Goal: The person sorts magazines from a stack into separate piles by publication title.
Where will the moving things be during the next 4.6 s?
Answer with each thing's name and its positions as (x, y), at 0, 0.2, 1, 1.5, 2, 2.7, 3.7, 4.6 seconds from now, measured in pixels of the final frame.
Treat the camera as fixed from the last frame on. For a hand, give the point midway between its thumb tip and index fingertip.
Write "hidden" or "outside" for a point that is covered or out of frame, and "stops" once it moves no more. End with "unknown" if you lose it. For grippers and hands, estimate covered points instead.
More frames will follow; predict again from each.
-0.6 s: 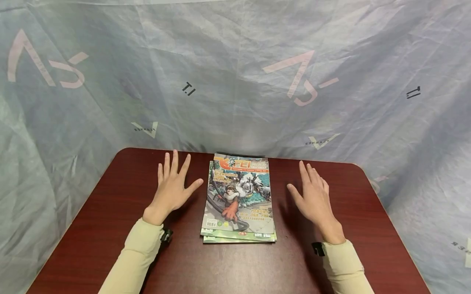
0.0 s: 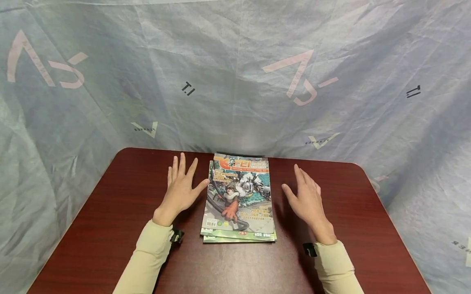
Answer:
orange-titled FEI comic magazine: (239, 194) (239, 194) (239, 194) (239, 194) (239, 194) (241, 193) (249, 194) (268, 195)
left hand: (202, 169) (204, 173) (208, 181) (210, 187) (211, 189) (214, 188) (222, 190) (238, 193)
right hand: (291, 175) (288, 176) (275, 182) (272, 189) (269, 194) (269, 195) (278, 193) (299, 195)

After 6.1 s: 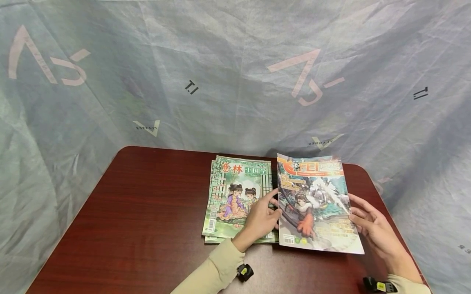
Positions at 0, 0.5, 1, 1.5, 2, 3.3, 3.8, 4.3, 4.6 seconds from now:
orange-titled FEI comic magazine: (316, 203) (324, 206) (327, 205) (327, 206) (326, 205) stops
left hand: (281, 200) (290, 201) (296, 200) (299, 205) (300, 208) (285, 200) (258, 188) (232, 182) (219, 177)
right hand: (348, 205) (356, 208) (357, 206) (355, 206) (357, 206) (353, 200) (326, 194) (305, 198) (297, 198)

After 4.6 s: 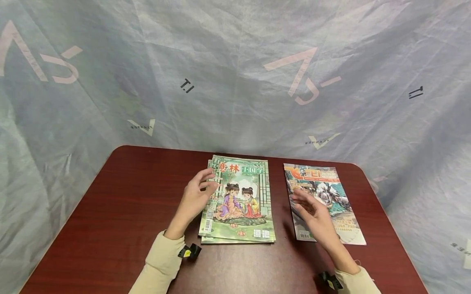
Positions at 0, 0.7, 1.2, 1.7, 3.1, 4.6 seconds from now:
green magazine with two girls on the cover: (236, 198) (236, 198) (236, 198) (237, 198) (243, 197) (217, 185)
left hand: (216, 176) (206, 182) (207, 189) (209, 191) (212, 194) (184, 184)
right hand: (294, 197) (277, 199) (273, 201) (270, 203) (273, 199) (249, 188)

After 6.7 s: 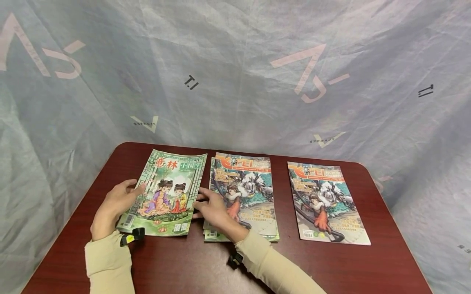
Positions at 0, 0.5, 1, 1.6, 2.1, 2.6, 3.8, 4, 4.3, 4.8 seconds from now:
left hand: (138, 181) (137, 185) (139, 185) (145, 178) (179, 175) (204, 179) (210, 203) (211, 205) (212, 207) (211, 200)
right hand: (196, 196) (196, 202) (194, 203) (203, 198) (228, 189) (252, 178) (274, 181) stops

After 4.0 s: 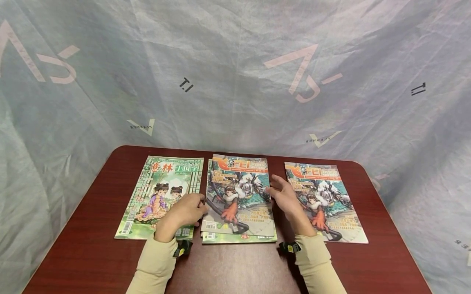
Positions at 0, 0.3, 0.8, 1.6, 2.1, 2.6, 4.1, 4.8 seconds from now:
orange-titled FEI comic magazine: (238, 194) (238, 193) (240, 194) (244, 193) (245, 191) (248, 189) (301, 199) (326, 203)
left hand: (209, 208) (209, 209) (209, 202) (214, 199) (215, 198) (218, 197) (271, 204) (297, 208)
right hand: (271, 182) (271, 182) (272, 184) (274, 187) (274, 184) (278, 181) (334, 193) (356, 198)

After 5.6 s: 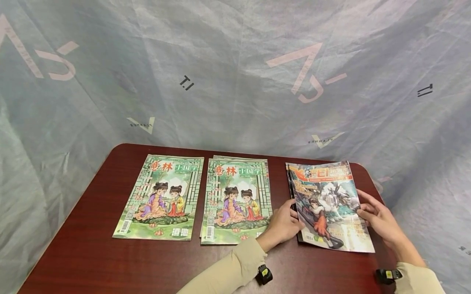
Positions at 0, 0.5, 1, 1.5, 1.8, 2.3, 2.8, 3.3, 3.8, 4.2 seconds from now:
left hand: (301, 212) (302, 212) (302, 214) (297, 214) (276, 206) (235, 189) (218, 186) (212, 184) (209, 186) (207, 190)
right hand: (355, 199) (361, 199) (361, 203) (360, 203) (357, 203) (336, 196) (303, 194) (286, 195) (276, 200) (273, 206)

